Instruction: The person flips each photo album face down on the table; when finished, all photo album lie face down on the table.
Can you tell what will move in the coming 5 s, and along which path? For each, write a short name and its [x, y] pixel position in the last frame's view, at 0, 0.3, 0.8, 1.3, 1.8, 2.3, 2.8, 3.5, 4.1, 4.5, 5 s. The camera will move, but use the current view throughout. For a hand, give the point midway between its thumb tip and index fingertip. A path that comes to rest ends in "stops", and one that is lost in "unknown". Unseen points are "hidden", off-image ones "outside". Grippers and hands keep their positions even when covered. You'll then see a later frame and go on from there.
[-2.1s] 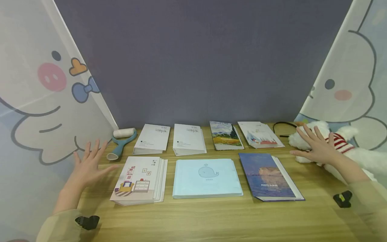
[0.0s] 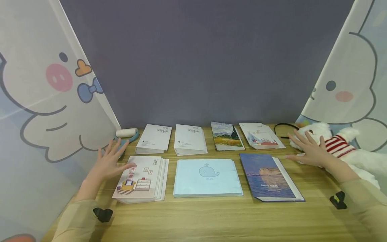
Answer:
left hand: [126, 153] [129, 149] [148, 142] [173, 134] [198, 129] [219, 130] [237, 137] [251, 143] [250, 144] [249, 143] [250, 139]
right hand: [292, 145] [292, 144] [289, 137] [277, 135] [269, 134] [264, 136] [259, 143] [259, 146] [260, 147] [261, 146] [261, 142]

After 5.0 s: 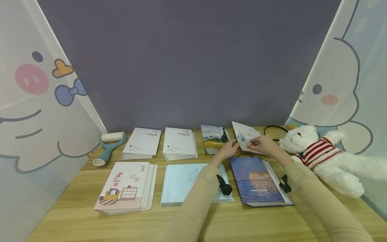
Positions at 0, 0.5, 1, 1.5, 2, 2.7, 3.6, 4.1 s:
white photo album with castle illustration: [249, 137] [247, 135] [246, 134] [244, 132] [243, 130] [245, 132] [250, 133] [252, 135]
left hand: [240, 142] [239, 138] [239, 135] [239, 135] [241, 134] [242, 139] [251, 144] [249, 149]
right hand: [251, 146] [249, 140] [250, 137] [245, 131] [247, 127] [252, 129] [264, 130] [271, 132]

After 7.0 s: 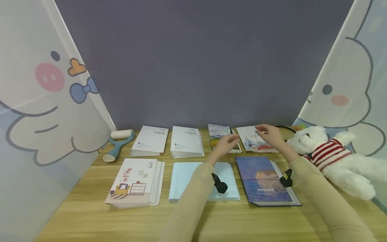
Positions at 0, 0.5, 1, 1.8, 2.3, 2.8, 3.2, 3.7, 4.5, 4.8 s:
photo album with wheat field painting: [224, 138] [224, 138] [224, 138] [223, 138] [223, 139] [223, 138] [223, 135] [221, 133] stops
left hand: [241, 138] [226, 136] [218, 137] [214, 143] [214, 143] [213, 141] [213, 136] [212, 133] [214, 130] [218, 129]
right hand: [259, 130] [241, 133] [232, 139] [227, 146] [228, 148] [228, 148] [227, 144] [225, 138] [226, 134] [229, 130]

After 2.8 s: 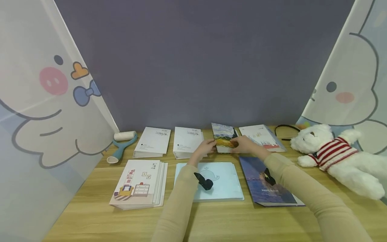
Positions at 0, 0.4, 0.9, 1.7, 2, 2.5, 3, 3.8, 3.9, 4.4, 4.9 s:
photo album with wheat field painting: [226, 138] [225, 135] [223, 133] [222, 131] [225, 130] [226, 131] [226, 134] [226, 138] stops
left hand: [216, 141] [216, 136] [214, 133] [216, 130] [220, 129] [220, 133] [222, 137] [220, 147] stops
right hand: [231, 148] [230, 144] [228, 138] [229, 134] [231, 130] [233, 127] [233, 132] [237, 137] [237, 137] [237, 142] [238, 141]

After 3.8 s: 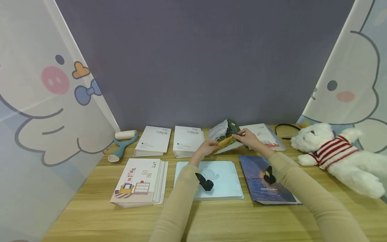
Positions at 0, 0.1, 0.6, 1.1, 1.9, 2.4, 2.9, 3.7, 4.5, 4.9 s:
left hand: [219, 146] [219, 145] [219, 145] [219, 146] [215, 138] [199, 135] [178, 135] [174, 147] [173, 146] [172, 142]
right hand: [237, 136] [237, 136] [237, 140] [237, 140] [234, 134] [216, 132] [200, 134] [192, 146] [192, 147] [187, 146]

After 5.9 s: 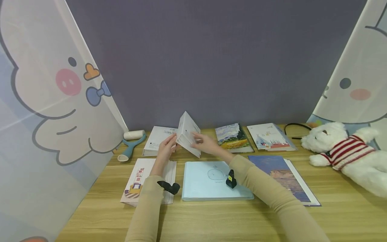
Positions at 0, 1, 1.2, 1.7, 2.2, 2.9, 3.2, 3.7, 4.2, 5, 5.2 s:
white photo album with black lettering: [188, 134] [191, 134] [194, 134] [200, 134] [199, 137] [199, 139] stops
left hand: [174, 136] [181, 138] [186, 141] [190, 148] [185, 150] [186, 149] [186, 148] [185, 148] [184, 146] [159, 139] [151, 138]
right hand: [190, 141] [194, 131] [199, 129] [204, 128] [206, 135] [209, 140] [210, 142] [210, 142] [210, 143] [194, 136] [187, 137]

